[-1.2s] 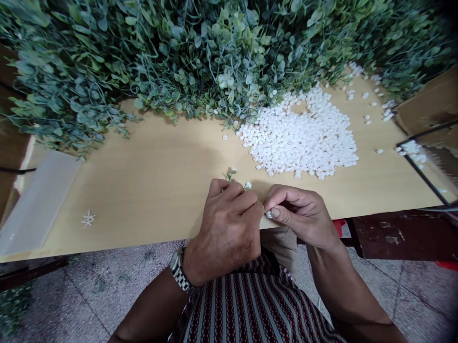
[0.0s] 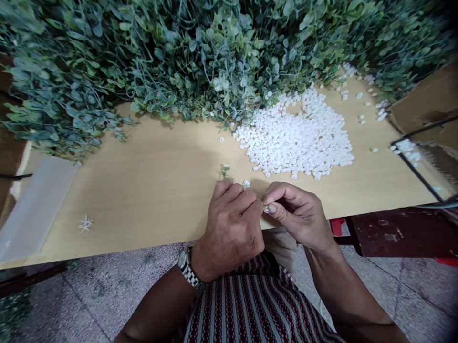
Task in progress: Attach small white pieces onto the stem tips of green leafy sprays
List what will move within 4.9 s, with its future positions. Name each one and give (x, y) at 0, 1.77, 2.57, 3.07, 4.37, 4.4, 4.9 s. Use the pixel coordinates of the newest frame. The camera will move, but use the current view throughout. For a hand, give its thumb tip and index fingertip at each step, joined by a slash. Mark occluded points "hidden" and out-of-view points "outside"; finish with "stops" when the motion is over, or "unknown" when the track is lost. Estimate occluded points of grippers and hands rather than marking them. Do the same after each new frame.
green leafy spray: hidden hidden hidden hidden (293, 78) (294, 82) (315, 90)
left hand: (256, 206)/(259, 220) (179, 118)/(201, 106) (54, 62)/(69, 32) (125, 140)/(130, 111) (208, 147)/(204, 160) (207, 147)/(203, 159) (269, 138)/(268, 107)
right hand: (264, 208)/(266, 210) outside (104, 134)/(78, 45) (228, 115)/(209, 123) (335, 58)/(326, 65) (339, 62)/(331, 69) (358, 68)/(350, 72)

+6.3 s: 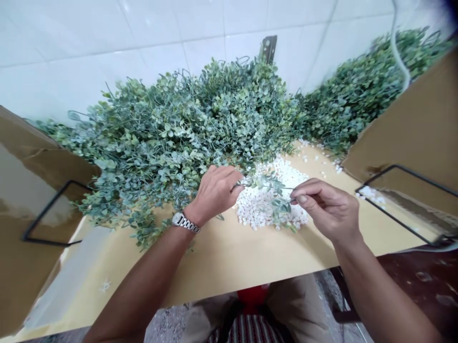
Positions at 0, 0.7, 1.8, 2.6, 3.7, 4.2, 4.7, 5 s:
green leafy spray: (276, 195) (289, 241) (249, 260) (238, 252) (251, 254) (251, 256) stops
left hand: (240, 185)/(241, 180) (227, 187)/(227, 179) (257, 261)/(250, 252) (251, 247)/(246, 249) (263, 254)/(268, 259) (260, 255)/(267, 261) (259, 255)/(266, 261) (258, 254)/(265, 264)
right hand: (299, 198)/(294, 198) (305, 220)/(302, 222) (248, 311)/(243, 313) (282, 226)/(280, 227) (269, 245)/(271, 248) (267, 247)/(269, 251) (266, 249)/(267, 253) (265, 249)/(266, 253)

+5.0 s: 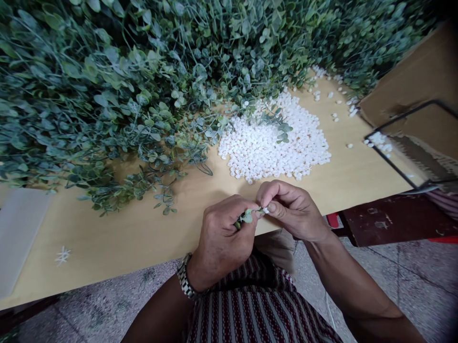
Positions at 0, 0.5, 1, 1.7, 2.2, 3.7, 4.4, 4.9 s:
green leafy spray: (247, 217) (249, 217) (250, 218) (251, 213) (251, 217) (245, 216) (247, 216) (256, 224)
small white bud: (266, 211) (267, 209) (270, 210) hidden hidden (261, 212) (264, 211) (271, 224)
small white bud: hidden hidden hidden hidden hidden (269, 188) (270, 199) (268, 217)
left hand: (256, 212)/(264, 222) (259, 211)/(269, 219) (262, 212)/(270, 219) (250, 220)/(253, 217) (253, 219)/(258, 218) (245, 207)/(247, 210) (248, 207)/(253, 211) (256, 217)/(266, 223)
right hand: (266, 206)/(265, 210) (267, 205)/(267, 208) (269, 207)/(270, 208) (266, 210)/(264, 211) (264, 210)/(266, 217) (280, 190)/(266, 185) (273, 201)/(267, 201) (270, 215)/(269, 215)

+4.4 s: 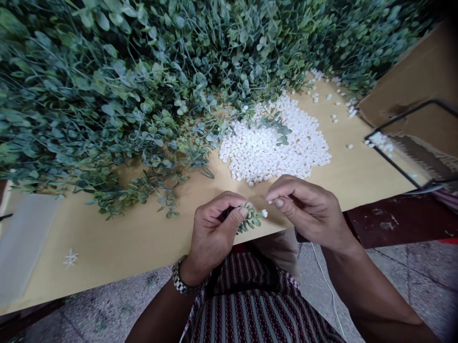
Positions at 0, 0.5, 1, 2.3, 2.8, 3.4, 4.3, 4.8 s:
green leafy spray: (248, 218) (257, 226) (260, 230) (258, 226) (251, 213) (240, 216) (263, 216) (254, 229)
small white bud: (264, 213) (271, 226) (272, 229) (265, 228) (265, 209) (248, 200) hidden hidden
small white bud: (270, 201) (269, 219) (270, 222) (262, 219) (252, 201) (232, 193) hidden hidden
left hand: (249, 209)/(253, 213) (256, 219)/(266, 225) (259, 220)/(268, 229) (255, 217)/(262, 228) (254, 209)/(257, 213) (238, 195)/(235, 199) (252, 222)/(268, 224) (261, 217)/(265, 218)
right hand: (273, 203)/(267, 203) (271, 218)/(270, 218) (270, 219)/(271, 220) (262, 216)/(263, 217) (269, 204)/(266, 196) (259, 219)/(257, 220) (279, 216)/(273, 218) (291, 191)/(288, 192)

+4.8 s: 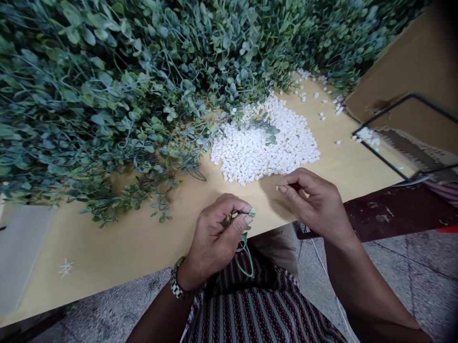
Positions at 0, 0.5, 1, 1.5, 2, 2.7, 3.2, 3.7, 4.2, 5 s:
green leafy spray: (243, 229) (252, 232) (254, 220) (258, 220) (259, 220) (259, 220) (263, 298) hidden hidden hidden
green leafy spray: hidden hidden hidden hidden hidden hidden hidden (187, 159) (200, 171) (205, 203)
small white bud: (278, 188) (266, 215) (262, 215) (264, 217) (264, 216) (262, 216) (273, 262) hidden hidden hidden
left hand: (250, 217)/(254, 217) (255, 216)/(263, 219) (252, 218)/(258, 229) (252, 219)/(261, 229) (253, 218)/(261, 230) (254, 216)/(262, 228) (274, 268)/(278, 281) unknown
right hand: (280, 190)/(278, 191) (265, 212)/(266, 213) (262, 213)/(262, 213) (264, 214)/(264, 214) (264, 212)/(264, 212) (261, 212)/(263, 214) (284, 202)/(277, 202) (199, 182)/(205, 180) (219, 190)/(232, 203) (275, 209)/(268, 205)

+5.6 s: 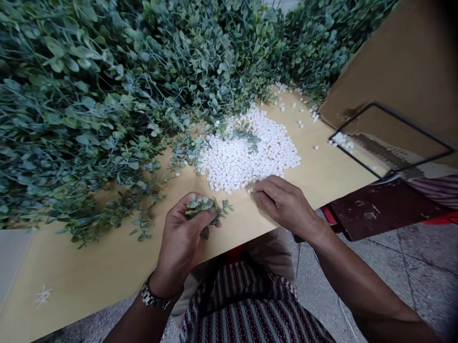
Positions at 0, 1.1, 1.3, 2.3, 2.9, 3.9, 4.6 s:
green leafy spray: (208, 209) (208, 206) (208, 206) (213, 220) (214, 222) (218, 235) (217, 225)
small white bud: hidden hidden (257, 204) (241, 215) (239, 219) (238, 232) (240, 224)
left hand: (217, 208)/(209, 208) (222, 207)/(218, 209) (224, 210)/(219, 206) (229, 221)/(232, 218) (225, 221)/(231, 221) (227, 229)/(235, 238) (232, 224)/(236, 225)
right hand: (261, 193)/(255, 193) (262, 201)/(261, 206) (256, 206)/(257, 206) (238, 222)/(240, 215) (237, 225)/(238, 217) (239, 241)/(239, 232) (239, 229)/(240, 223)

